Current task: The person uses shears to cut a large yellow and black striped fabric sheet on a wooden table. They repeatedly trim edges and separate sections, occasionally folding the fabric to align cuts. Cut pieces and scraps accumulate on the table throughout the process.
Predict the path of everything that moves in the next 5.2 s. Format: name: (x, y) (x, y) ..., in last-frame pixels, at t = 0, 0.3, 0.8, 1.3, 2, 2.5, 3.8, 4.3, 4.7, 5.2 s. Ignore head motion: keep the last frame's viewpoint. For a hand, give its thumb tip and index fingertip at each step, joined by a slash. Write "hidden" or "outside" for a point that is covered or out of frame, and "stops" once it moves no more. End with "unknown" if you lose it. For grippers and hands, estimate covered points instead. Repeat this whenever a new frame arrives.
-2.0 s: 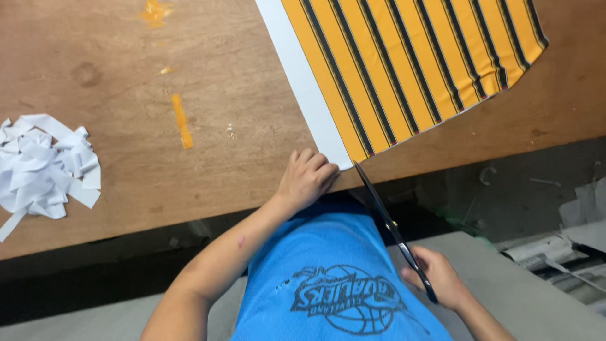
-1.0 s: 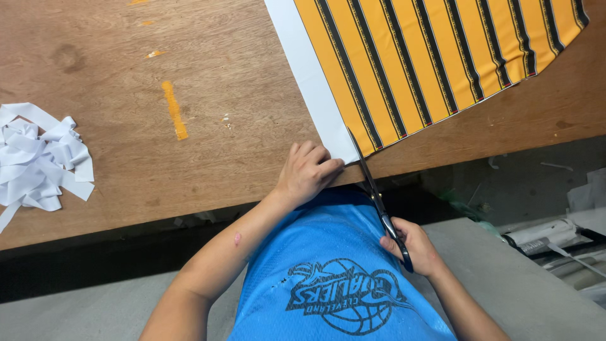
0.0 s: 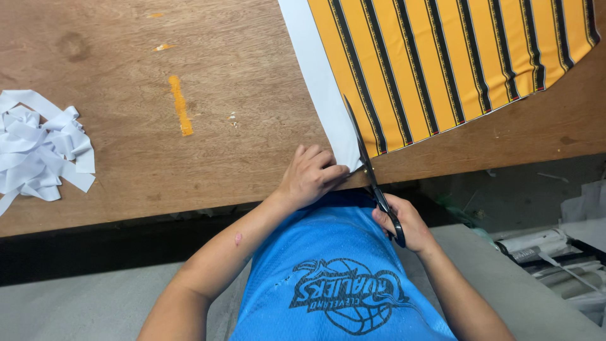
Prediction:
large black tailor's shears: (371, 174) (371, 174) (360, 139) (359, 136) (350, 105) (352, 105) (327, 20) (326, 13) outside outside
long wide white fabric strip: (317, 76) (317, 75) (319, 66) (321, 61) (317, 30) stops
left hand: (344, 180)/(346, 172) (343, 177)/(344, 170) (344, 178)/(344, 171) (342, 176)/(344, 167) (331, 109)/(306, 54) (329, 102)/(305, 48) (327, 93)/(306, 44) (328, 92)/(308, 42) stops
right hand: (372, 213)/(378, 218) (370, 213)/(380, 221) (362, 176)/(372, 189) (356, 176)/(371, 187) (352, 145)/(362, 160) (351, 147)/(365, 159) (327, 56)/(342, 80) (325, 53)/(339, 74) (316, 2)/(332, 35) (311, 0)/(328, 29)

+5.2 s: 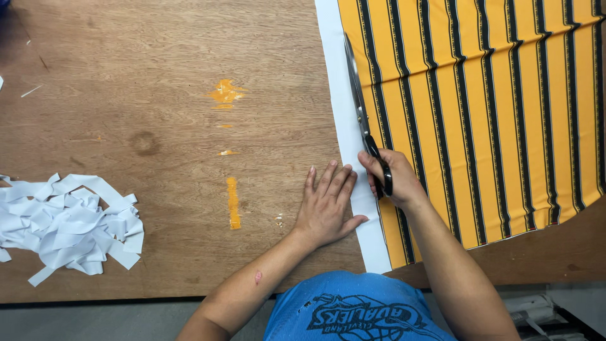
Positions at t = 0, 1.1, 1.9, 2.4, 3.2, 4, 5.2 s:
large black tailor's shears: (365, 123) (451, 166) (433, 244) (355, 225) (362, 209) (355, 180) (351, 158)
yellow and black striped fabric sheet: (475, 112) (448, 112) (440, 140) (458, 133) stops
long wide white fabric strip: (347, 117) (326, 120) (321, 163) (338, 179) stops
left hand: (366, 220)/(351, 174) (373, 234)/(369, 188) (355, 222)/(358, 203) (322, 178)/(312, 149) (323, 132)/(318, 104) (325, 129)/(316, 100) (327, 132)/(315, 100)
right hand: (360, 152)/(370, 172) (428, 209)/(430, 207) (416, 283)/(420, 287) (352, 254)/(363, 265) (363, 245)/(370, 253) (352, 214)/(360, 226) (346, 189)/(357, 204)

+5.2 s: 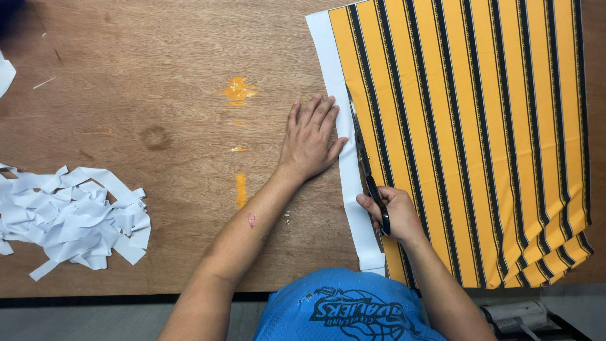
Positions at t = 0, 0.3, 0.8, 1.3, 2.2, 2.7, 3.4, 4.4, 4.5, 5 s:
large black tailor's shears: (365, 165) (364, 152) (360, 130) (358, 107) (352, 82) (382, 139) (472, 248) (471, 110) (479, 80) (482, 110)
yellow and black striped fabric sheet: (469, 140) (469, 140) (469, 140) (469, 140) (469, 140) (469, 140) (469, 140) (438, 134) (440, 113) (450, 71)
long wide white fabric strip: (351, 183) (351, 183) (351, 183) (351, 183) (351, 183) (349, 177) (272, 201) (85, 160) stops
left hand: (344, 139)/(334, 106) (345, 138)/(335, 105) (345, 137)/(334, 103) (347, 135)/(335, 102) (345, 136)/(335, 102) (343, 147)/(341, 135) (252, 219)/(257, 215) outside outside outside
right hand: (359, 196)/(369, 210) (363, 185)/(370, 201) (352, 166)/(366, 181) (359, 137)/(367, 160) (347, 114)/(358, 137) (383, 171)/(384, 184) (440, 266)/(434, 266) (445, 142)/(487, 136) (450, 113)/(493, 107) (460, 137)/(496, 128)

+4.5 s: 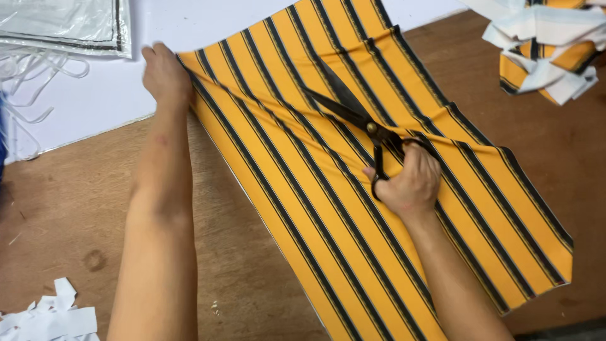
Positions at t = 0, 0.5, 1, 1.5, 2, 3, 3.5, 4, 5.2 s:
large black tailor's shears: (374, 130) (397, 153) (440, 193) (518, 171) (516, 215) outside outside outside outside
yellow and black striped fabric sheet: (369, 170) (352, 138) (340, 129) (370, 137) (384, 159) (424, 194) stops
left hand: (169, 59)/(167, 58) (296, 20)/outside unknown
right hand: (368, 170)/(405, 147) (389, 189)/(425, 165) (435, 218)/(477, 202) (492, 215)/(544, 213) (487, 265)/(535, 262) outside outside outside outside

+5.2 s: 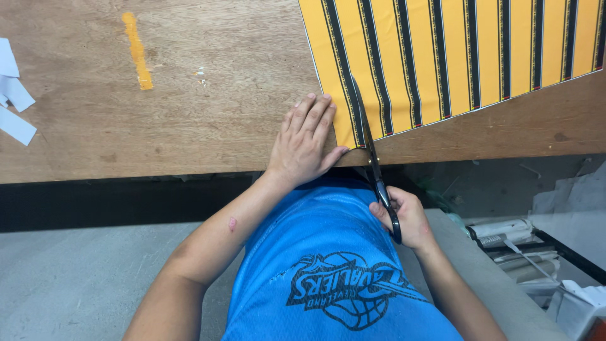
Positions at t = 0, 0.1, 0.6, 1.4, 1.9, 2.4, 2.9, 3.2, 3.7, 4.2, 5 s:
large black tailor's shears: (374, 161) (376, 162) (376, 160) (368, 130) (369, 132) (363, 94) (363, 94) (356, 97) (350, 71) (352, 70) (344, 20)
left hand: (345, 148)/(331, 103) (345, 148)/(331, 103) (345, 145)/(331, 99) (343, 147)/(330, 100) (343, 146)/(330, 99) (342, 146)/(330, 99) (340, 145)/(330, 97) (329, 76)/(311, 14) (323, 58)/outside (324, 50)/outside (324, 46)/outside
right hand: (371, 206)/(381, 211) (372, 206)/(382, 213) (371, 204)/(382, 211) (362, 175)/(372, 185) (361, 176)/(375, 187) (361, 138)/(367, 153) (354, 142)/(365, 154) (354, 140)/(361, 155) (344, 114)/(352, 130) (343, 118)/(357, 133) (336, 71)/(346, 89)

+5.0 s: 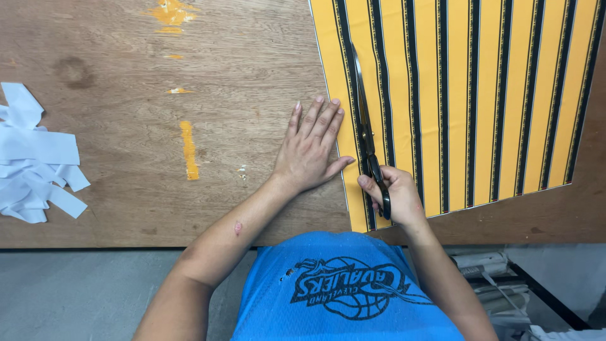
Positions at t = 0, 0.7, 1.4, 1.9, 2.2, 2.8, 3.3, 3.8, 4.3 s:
large black tailor's shears: (367, 134) (362, 101) (356, 74) (355, 67) (355, 54) (356, 34) (357, 15) outside outside
left hand: (352, 161)/(337, 110) (349, 160)/(335, 110) (348, 157)/(335, 107) (344, 138)/(336, 93) outside outside outside stops
right hand: (361, 179)/(368, 189) (358, 142)/(363, 158) (353, 113)/(358, 133) (344, 109)/(353, 127) (348, 93)/(353, 116) (345, 78)/(350, 99) (350, 59)/(354, 85) (348, 28)/(353, 62) (338, 34)/(349, 62)

